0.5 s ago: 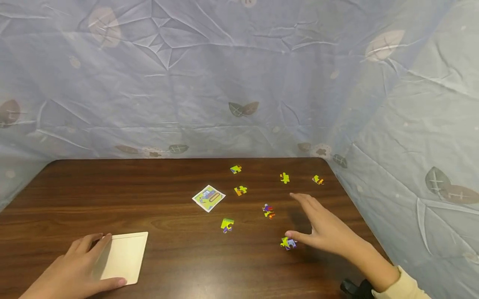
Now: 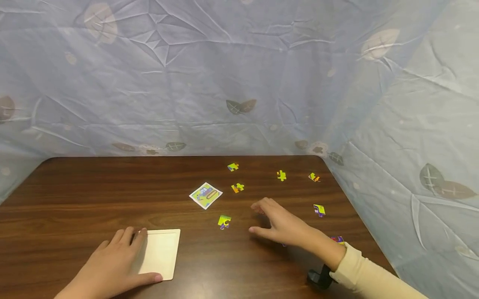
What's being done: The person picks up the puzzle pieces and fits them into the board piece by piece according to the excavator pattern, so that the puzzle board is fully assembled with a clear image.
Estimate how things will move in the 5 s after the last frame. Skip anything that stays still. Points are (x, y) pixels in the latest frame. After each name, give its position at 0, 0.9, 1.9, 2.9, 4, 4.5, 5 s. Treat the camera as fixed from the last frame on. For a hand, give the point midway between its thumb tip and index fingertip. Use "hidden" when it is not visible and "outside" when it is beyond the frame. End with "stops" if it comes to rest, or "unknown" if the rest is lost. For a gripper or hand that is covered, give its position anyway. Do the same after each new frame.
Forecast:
square wooden puzzle board: (152, 256) (205, 256) (219, 260) stops
green corner piece with excavator arm: (224, 222) (224, 222) (224, 218) (225, 209) (208, 244) stops
left hand: (154, 253) (199, 257) (203, 261) stops
right hand: (250, 219) (225, 220) (228, 218) (230, 210) (214, 241) (212, 245) (213, 247)

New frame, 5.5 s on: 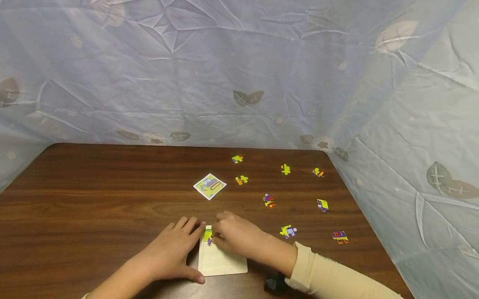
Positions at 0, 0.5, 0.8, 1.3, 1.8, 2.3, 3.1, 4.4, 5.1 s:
green piece with purple cab window: (288, 232) (288, 232) (288, 232) (288, 232) (288, 232) (288, 234) (293, 223) (248, 226) (225, 236)
right hand: (215, 240) (215, 240) (214, 241) (258, 229) (290, 233) (290, 235) (297, 226) (252, 227) (229, 236)

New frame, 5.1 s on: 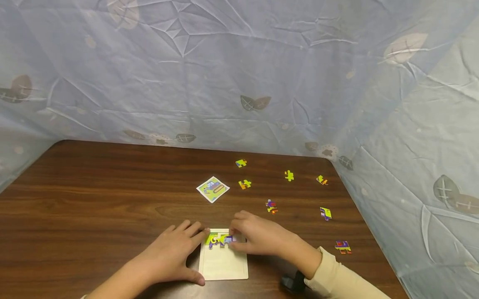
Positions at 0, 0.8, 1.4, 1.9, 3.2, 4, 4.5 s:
green corner piece with cab rear: (326, 213) (326, 213) (326, 213) (326, 213) (326, 212) (326, 213) (331, 205)
right hand: (231, 240) (229, 239) (225, 240) (225, 240) (326, 215) (326, 215) (331, 208)

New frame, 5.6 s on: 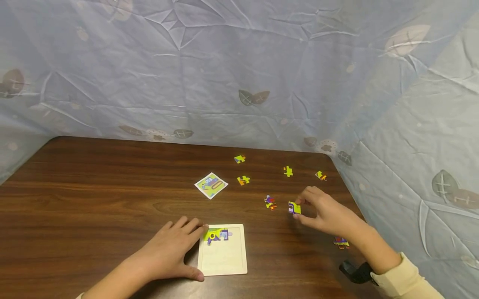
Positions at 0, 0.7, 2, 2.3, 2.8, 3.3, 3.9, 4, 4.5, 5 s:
green corner piece with cab rear: (295, 208) (250, 228) (235, 233) stops
right hand: (295, 211) (252, 230) (237, 239) (235, 239) (235, 239) (236, 237) (244, 194) (245, 188) (243, 182) (243, 184)

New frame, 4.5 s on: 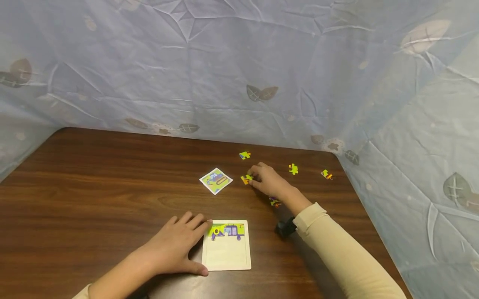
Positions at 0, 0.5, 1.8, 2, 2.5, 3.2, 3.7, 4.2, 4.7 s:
green piece with orange edge: (247, 179) (247, 181) (252, 180) (245, 188) (224, 219) (213, 244) stops
right hand: (248, 179) (248, 181) (255, 183) (248, 191) (229, 219) (217, 245) stops

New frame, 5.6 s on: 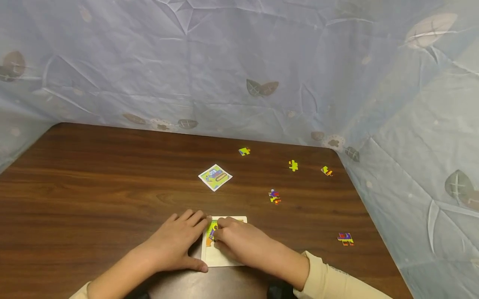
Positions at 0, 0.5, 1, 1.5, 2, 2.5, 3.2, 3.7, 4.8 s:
green piece with blue corner: (244, 151) (244, 151) (244, 151) (244, 151) (243, 152) (245, 158) (246, 158) (247, 150) (228, 189)
right hand: (216, 244) (216, 240) (227, 197) (246, 158) (242, 154) (243, 157) (247, 160) (250, 152) (233, 193)

